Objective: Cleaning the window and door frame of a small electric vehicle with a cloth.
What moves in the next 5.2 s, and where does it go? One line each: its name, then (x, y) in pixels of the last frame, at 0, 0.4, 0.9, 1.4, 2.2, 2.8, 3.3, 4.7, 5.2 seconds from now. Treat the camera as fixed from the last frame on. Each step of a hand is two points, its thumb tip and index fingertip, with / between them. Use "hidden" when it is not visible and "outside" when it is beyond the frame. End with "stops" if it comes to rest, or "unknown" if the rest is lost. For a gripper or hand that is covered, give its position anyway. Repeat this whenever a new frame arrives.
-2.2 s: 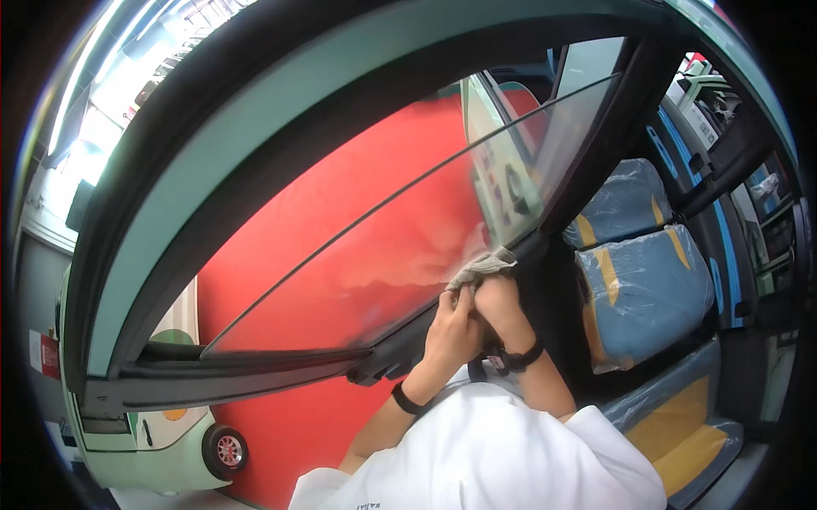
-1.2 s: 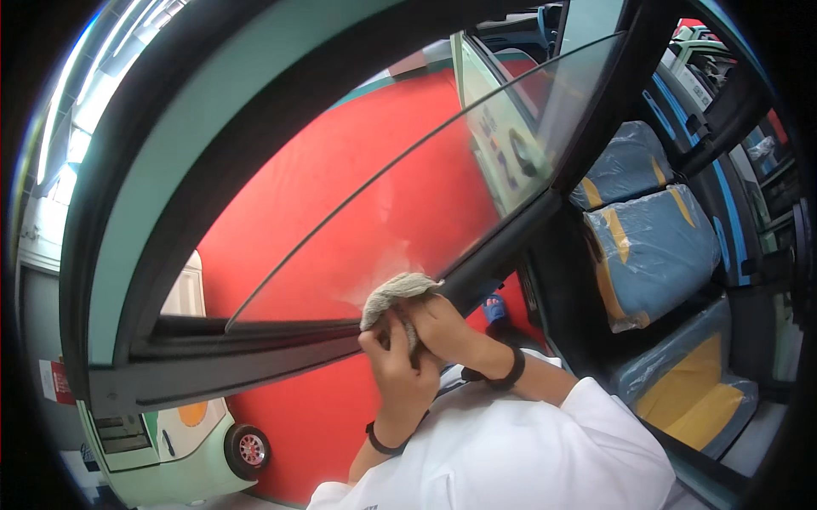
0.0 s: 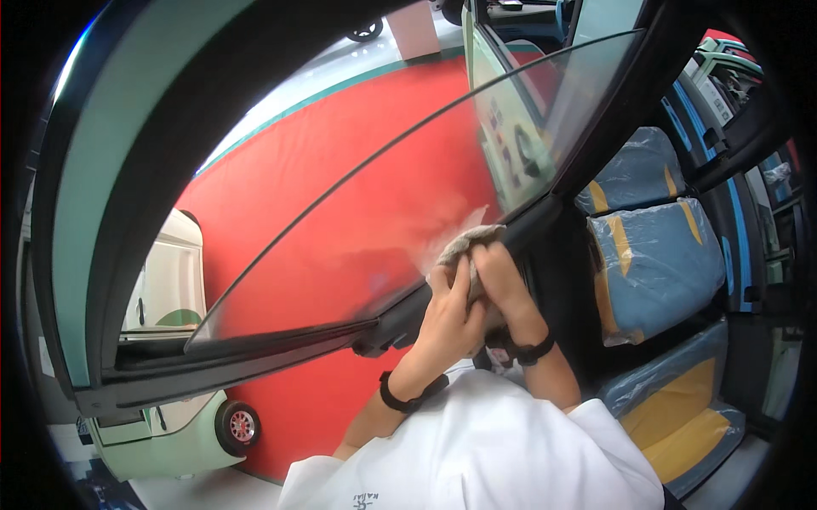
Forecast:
gray cleaning cloth: (466, 246) (466, 243) (467, 250) (465, 248) (503, 213) (598, 115) (643, 34) (317, 247) (302, 321)
left hand: (479, 302)/(464, 255) (479, 296)/(464, 250) (476, 294)/(465, 253) (474, 292)/(463, 250) (518, 269)/(530, 218) (599, 180)/(591, 129) (638, 126)/(616, 66) (433, 380)/(379, 314) (367, 403)/(336, 326)
right hand: (471, 250)/(467, 254) (472, 247)/(462, 254) (469, 248)/(459, 257) (465, 252)/(462, 254) (537, 193)/(518, 194) (599, 104)/(597, 125) (635, 15)/(641, 69) (288, 240)/(319, 207) (290, 382)/(277, 330)

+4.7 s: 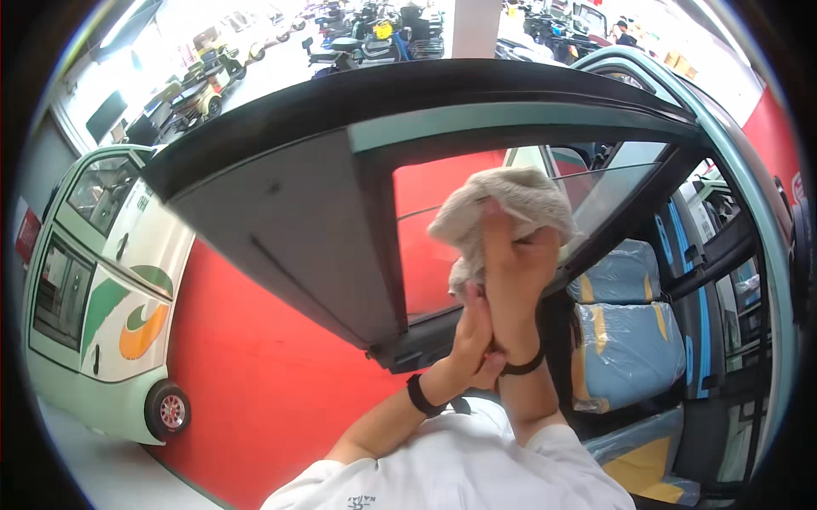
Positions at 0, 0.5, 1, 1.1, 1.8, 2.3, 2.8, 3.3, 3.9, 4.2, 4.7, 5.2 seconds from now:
gray cleaning cloth: (502, 214) (428, 275) (488, 225) (527, 202) (643, 181) (513, 207) (430, 233) (512, 207) (627, 206) (611, 223) (571, 245) (453, 262)
left hand: (501, 354)/(477, 291) (441, 369)/(434, 296) (479, 328)/(477, 244) (494, 316)/(487, 234) (640, 252)/(638, 203) (512, 325)/(481, 256) (421, 365)/(360, 297) (496, 306)/(453, 245) (614, 265)/(617, 222) (595, 274)/(601, 239) (544, 302)/(553, 262) (429, 382)/(409, 315)
right hand: (502, 199)/(501, 195) (401, 323)/(422, 268) (474, 262)/(501, 204) (513, 236)/(539, 184) (651, 196)/(661, 180) (506, 235)/(540, 192) (381, 279)/(445, 217) (479, 240)/(526, 192) (616, 211)/(631, 201) (605, 222)/(620, 214) (558, 249)/(579, 245) (407, 289)/(460, 256)

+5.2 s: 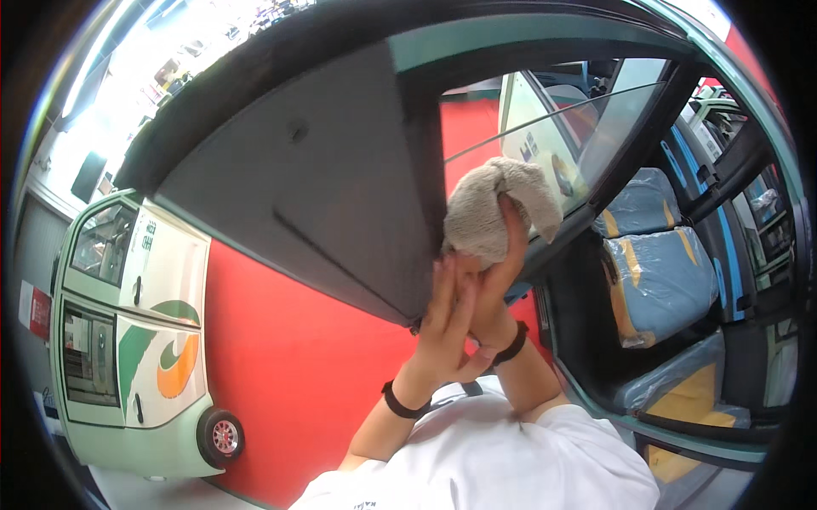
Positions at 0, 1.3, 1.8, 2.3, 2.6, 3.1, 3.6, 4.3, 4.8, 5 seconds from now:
gray cleaning cloth: (495, 207) (482, 266) (468, 279) (579, 209) (584, 207) (560, 220) (486, 248) (512, 239) (533, 226) (520, 244)
left hand: (493, 341)/(461, 272) (468, 328)/(454, 293) (485, 324)/(457, 294) (576, 249)/(568, 218) (588, 243)/(582, 211) (552, 268)/(547, 230) (475, 321)/(455, 281) (514, 291)/(500, 249) (552, 284)/(549, 241) (545, 282)/(543, 247)
right hand: (452, 245)/(502, 199) (454, 282)/(468, 264) (450, 293)/(457, 274) (564, 217)/(567, 213) (585, 207)/(586, 211) (556, 221)/(568, 228) (471, 257)/(490, 250) (507, 238)/(515, 236) (545, 214)/(533, 221) (533, 227)/(523, 236)

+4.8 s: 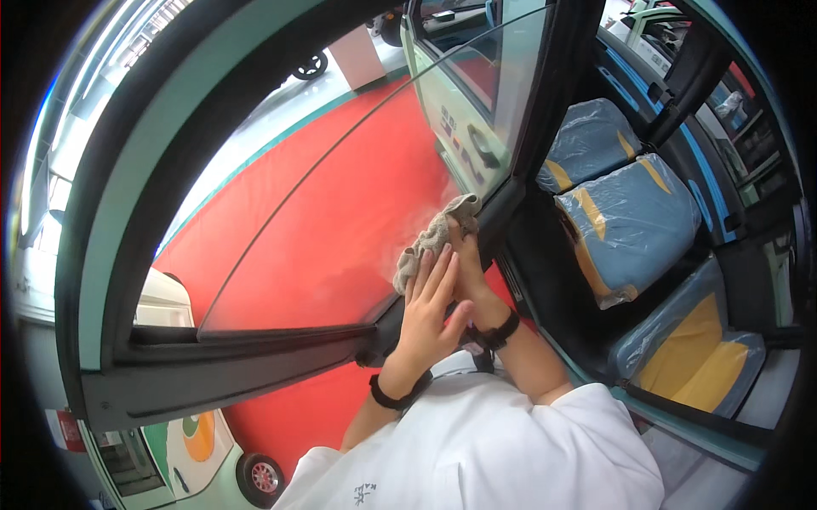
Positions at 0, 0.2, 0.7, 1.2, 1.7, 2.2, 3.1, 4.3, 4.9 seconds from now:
gray cleaning cloth: (437, 238) (436, 254) (441, 249) (437, 240) (439, 223) (439, 250) (402, 333) (404, 337) (396, 344)
left hand: (468, 302)/(453, 255) (467, 294)/(458, 255) (472, 297)/(444, 253) (474, 302)/(443, 255) (463, 301)/(434, 255) (470, 291)/(449, 252) (409, 365)/(374, 340) (384, 341)/(395, 331) (369, 347)/(368, 335)
right hand: (453, 216)/(442, 226) (451, 227)/(442, 239) (446, 230)/(439, 236) (446, 228)/(446, 220) (443, 213)/(450, 202) (454, 228)/(437, 241) (430, 300)/(404, 300) (387, 320)/(401, 309) (383, 303)/(392, 311)

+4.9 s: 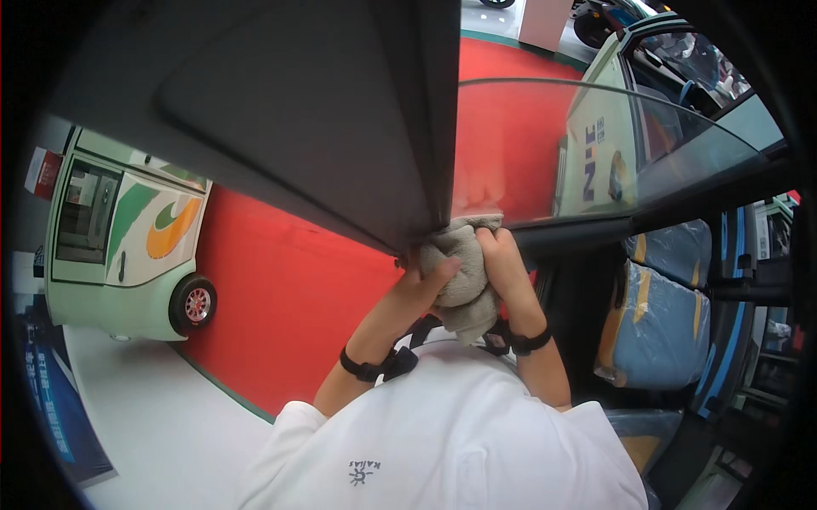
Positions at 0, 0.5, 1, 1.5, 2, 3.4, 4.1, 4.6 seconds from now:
gray cleaning cloth: (462, 273) (466, 264) (461, 266) (518, 259) (697, 274) (483, 245) (508, 225) (669, 124)
left hand: (453, 258)/(442, 246) (456, 258)/(433, 235) (483, 290)/(439, 247) (474, 275)/(472, 234) (620, 319)/(635, 225) (492, 272)/(465, 236) (513, 263)/(504, 228) (641, 204)/(653, 125)
right hand: (478, 228)/(470, 240) (473, 227)/(465, 236) (472, 237)/(461, 248) (539, 269)/(584, 223) unknown

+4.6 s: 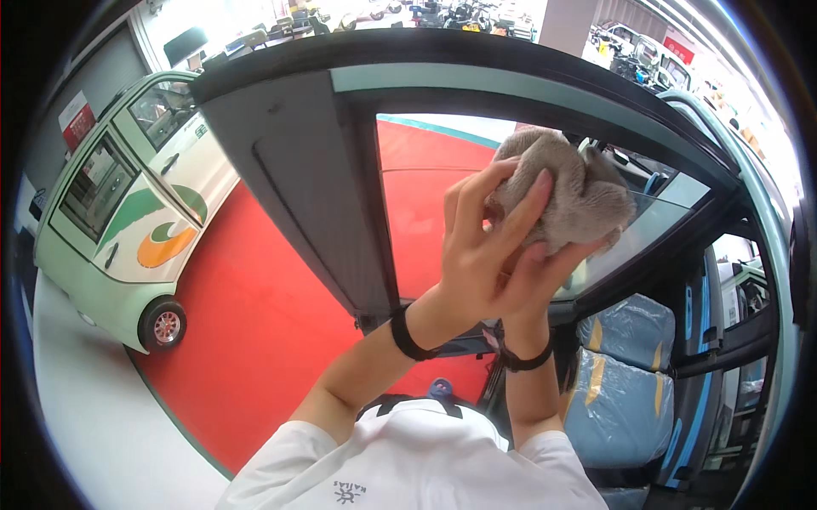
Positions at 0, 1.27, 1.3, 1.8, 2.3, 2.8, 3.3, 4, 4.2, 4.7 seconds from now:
gray cleaning cloth: (562, 194) (487, 309) (491, 311) (597, 229) (560, 293) (594, 279) (681, 225) (609, 292) (657, 260) (613, 234)
left hand: (530, 254)/(532, 192) (467, 331)/(475, 313) (471, 331)/(480, 312) (576, 271)/(590, 227) (538, 313)/(554, 287) (569, 304)/(587, 283) (671, 277)/(687, 234) (593, 321)/(597, 295) (645, 290)/(652, 251) (575, 282)/(592, 227)
right hand: (586, 237)/(543, 187) (463, 317)/(490, 298) (466, 317)/(491, 298) (600, 252)/(571, 211) (533, 293)/(550, 276) (600, 276)/(598, 238) (664, 239)/(656, 210) (622, 270)/(613, 236) (637, 247)/(625, 215) (529, 231)/(499, 213)

